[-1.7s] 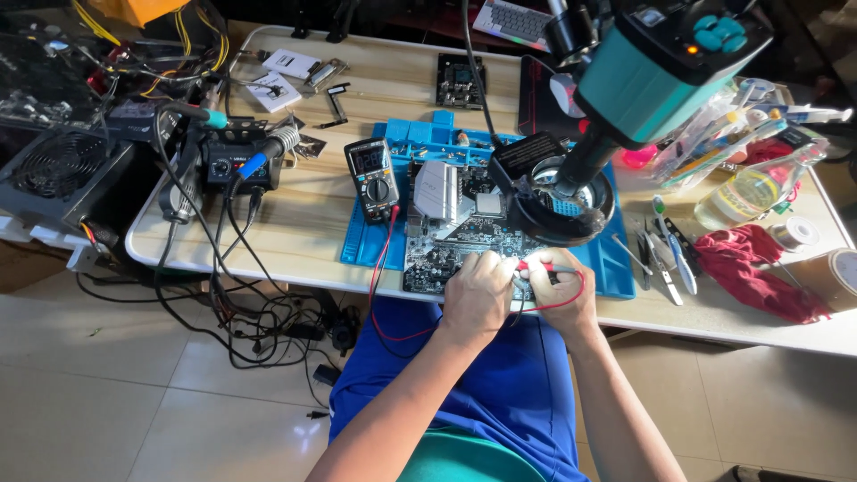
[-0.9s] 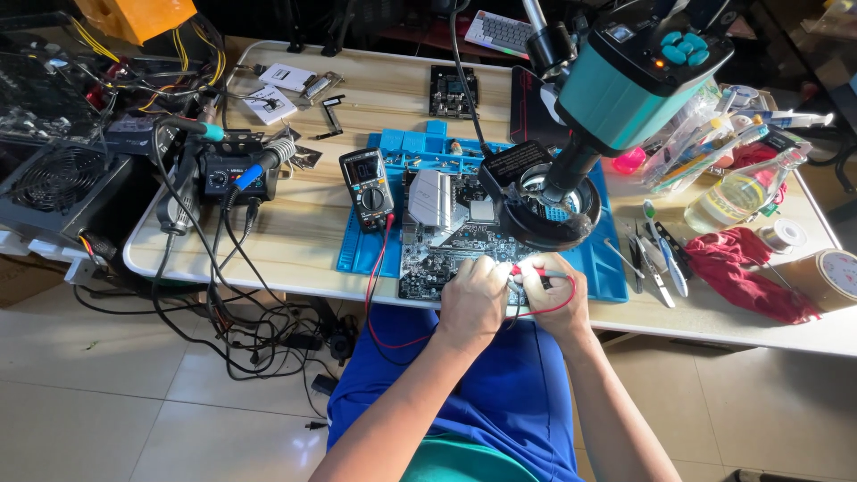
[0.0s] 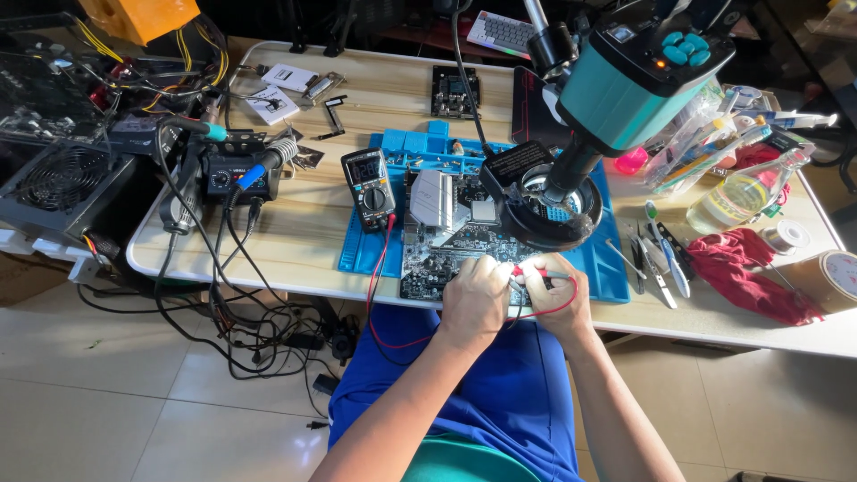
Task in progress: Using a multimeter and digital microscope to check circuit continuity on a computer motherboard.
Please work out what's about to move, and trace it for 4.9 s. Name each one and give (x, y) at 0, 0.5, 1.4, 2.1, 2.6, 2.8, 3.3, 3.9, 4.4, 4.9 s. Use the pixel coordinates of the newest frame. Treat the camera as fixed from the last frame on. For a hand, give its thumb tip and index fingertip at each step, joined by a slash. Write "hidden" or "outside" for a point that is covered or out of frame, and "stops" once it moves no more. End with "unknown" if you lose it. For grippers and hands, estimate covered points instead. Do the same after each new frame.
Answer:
black multimeter probe: (505, 283) (505, 284) (505, 284) (504, 289) (503, 290) (501, 292) (499, 293) (498, 293) (497, 293) (427, 275)
left hand: (503, 284)/(503, 280) (502, 283)/(502, 280) (503, 284)/(503, 282) (505, 287)/(501, 287) (505, 288)/(499, 290) (501, 291)/(495, 292) (501, 294)/(497, 294) (501, 293)/(495, 297) (503, 289)/(496, 295) (452, 262)/(455, 251)

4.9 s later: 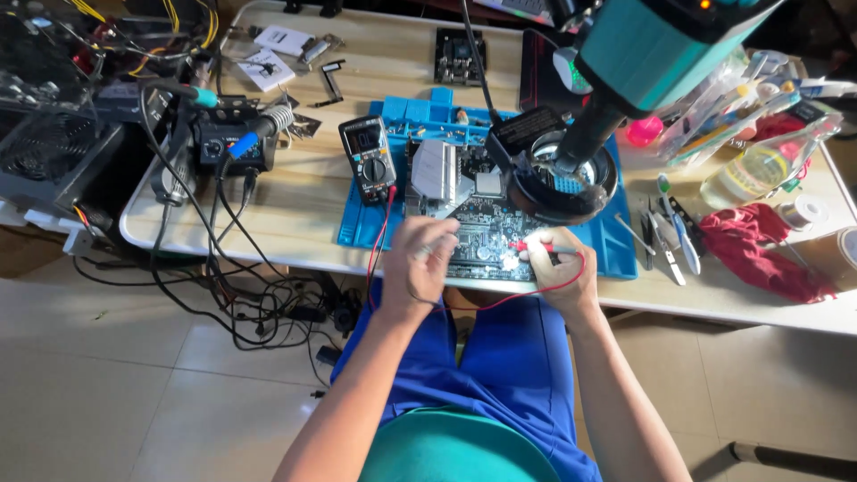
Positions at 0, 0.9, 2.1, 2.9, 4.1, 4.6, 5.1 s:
black multimeter probe: (428, 250) (384, 199) stops
left hand: (454, 237)/(458, 225) (404, 198)/(402, 195) stops
right hand: (531, 238)/(534, 244) (530, 240)/(528, 241) (523, 235)/(524, 232) (522, 234)/(522, 239) (523, 234)/(520, 241) (532, 229)/(530, 223) (524, 230)/(527, 225)

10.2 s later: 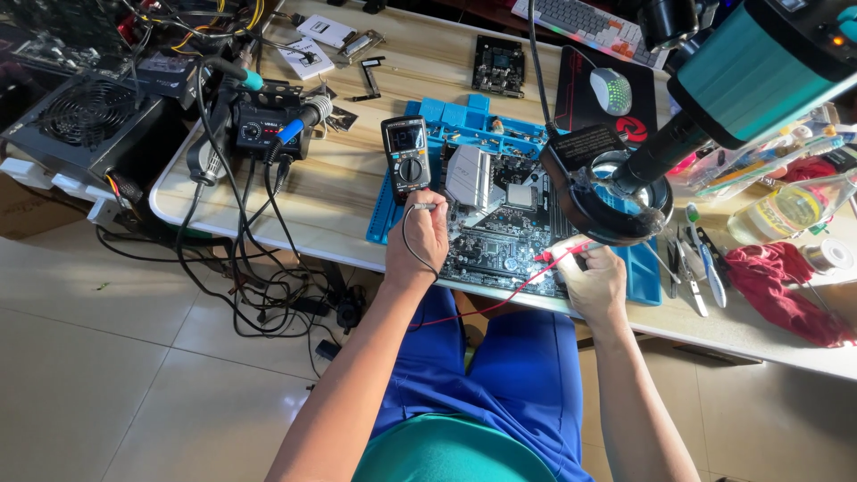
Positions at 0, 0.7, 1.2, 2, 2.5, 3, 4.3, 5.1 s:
red multimeter probe: (558, 253) (562, 250) (560, 245) (556, 239) (557, 240) (556, 241) (586, 247) (580, 246)
left hand: (444, 205)/(441, 203) (443, 206)/(442, 205) (443, 206)/(441, 204) (444, 206)/(443, 205) (444, 205)/(443, 203) (444, 206)/(443, 204) (444, 208)/(444, 207) (425, 199)/(431, 204)
right hand: (556, 248)/(553, 247) (557, 247)/(554, 246) (562, 251)/(559, 252) (559, 242)/(557, 256) (562, 240)/(562, 256) (558, 240)/(558, 257) (581, 236)/(570, 239) (581, 246)/(582, 239)

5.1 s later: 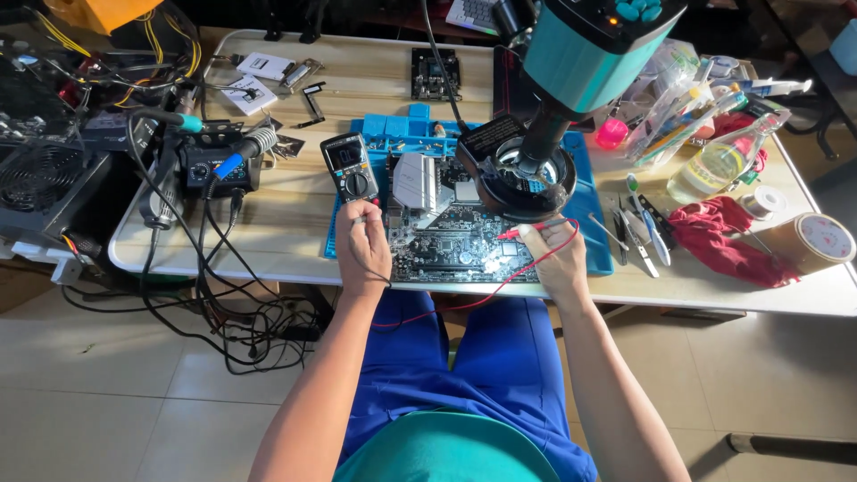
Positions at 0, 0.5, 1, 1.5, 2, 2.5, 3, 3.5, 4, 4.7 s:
black multimeter probe: (362, 220) (397, 224) (392, 226) (395, 224) (397, 225) (398, 225) (398, 225) (397, 225) (398, 227) (361, 234)
left hand: (368, 209)/(375, 214) (404, 221)/(379, 216) (405, 216)/(382, 226) (405, 215)/(383, 226) (405, 214)/(382, 228) (403, 213)/(383, 229) (403, 212)/(384, 229) (404, 212)/(384, 228) (405, 220)/(385, 226) (360, 215)/(371, 212)
right hand: (526, 231)/(526, 223) (533, 227)/(531, 219) (526, 225)/(527, 217) (526, 225)/(525, 218) (526, 226)/(527, 221) (522, 230)/(523, 226) (518, 231)/(517, 228) (515, 233)/(515, 229) stops

